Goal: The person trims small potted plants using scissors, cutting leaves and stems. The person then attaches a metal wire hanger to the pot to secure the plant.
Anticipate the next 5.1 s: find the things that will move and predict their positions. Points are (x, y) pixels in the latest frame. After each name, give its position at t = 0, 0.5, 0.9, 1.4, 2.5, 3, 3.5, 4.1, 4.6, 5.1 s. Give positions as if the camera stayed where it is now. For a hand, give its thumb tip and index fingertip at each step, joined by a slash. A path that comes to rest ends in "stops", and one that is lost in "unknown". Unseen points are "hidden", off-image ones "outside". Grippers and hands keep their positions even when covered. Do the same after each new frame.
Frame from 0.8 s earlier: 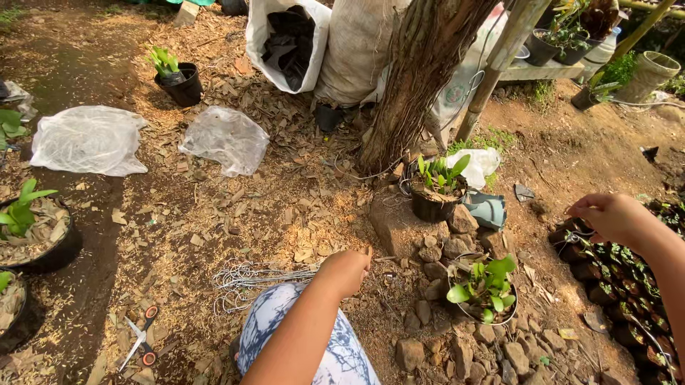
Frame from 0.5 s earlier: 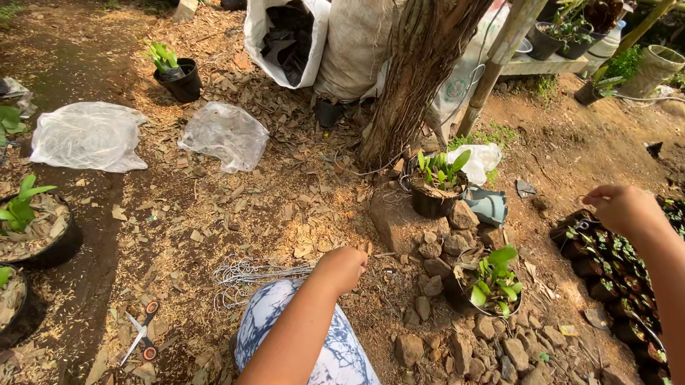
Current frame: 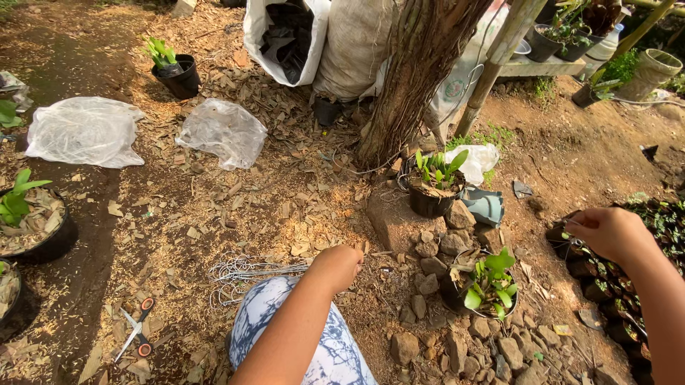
black pot with green leafy plant and dry leaf mulch: (11, 298) (11, 298) (11, 298) (11, 298) outside outside outside outside outside outside
left hand: (352, 268)/(355, 270) (353, 268)/(357, 264) (358, 239)/(360, 233) (155, 238)/(148, 240) outside outside outside outside outside outside
right hand: (561, 228)/(573, 225) (581, 231)/(597, 214) (506, 186)/(515, 163) (120, 190)/(104, 170) (3, 269)/(19, 271) outside outside outside outside outside

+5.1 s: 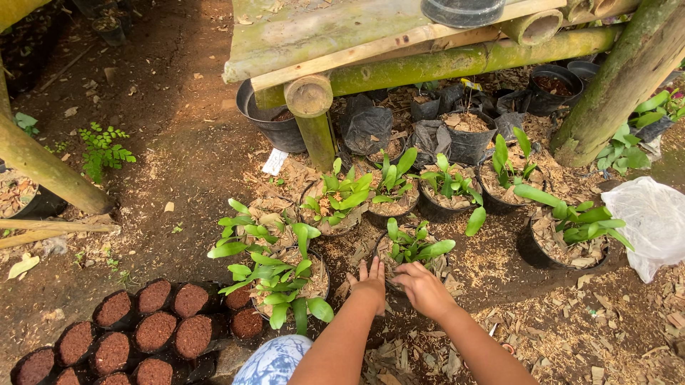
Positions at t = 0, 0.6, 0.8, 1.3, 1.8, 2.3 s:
left hand: (378, 317)/(382, 258) (380, 326)/(388, 264) (378, 323)/(387, 266) (377, 303)/(384, 267) (406, 277)/(377, 238) (401, 288)/(382, 255)
right hand: (404, 284)/(390, 276) (406, 308)/(393, 279) (404, 306)/(392, 278) (426, 293)/(409, 287) (443, 307)/(439, 263) (450, 307)/(433, 270)

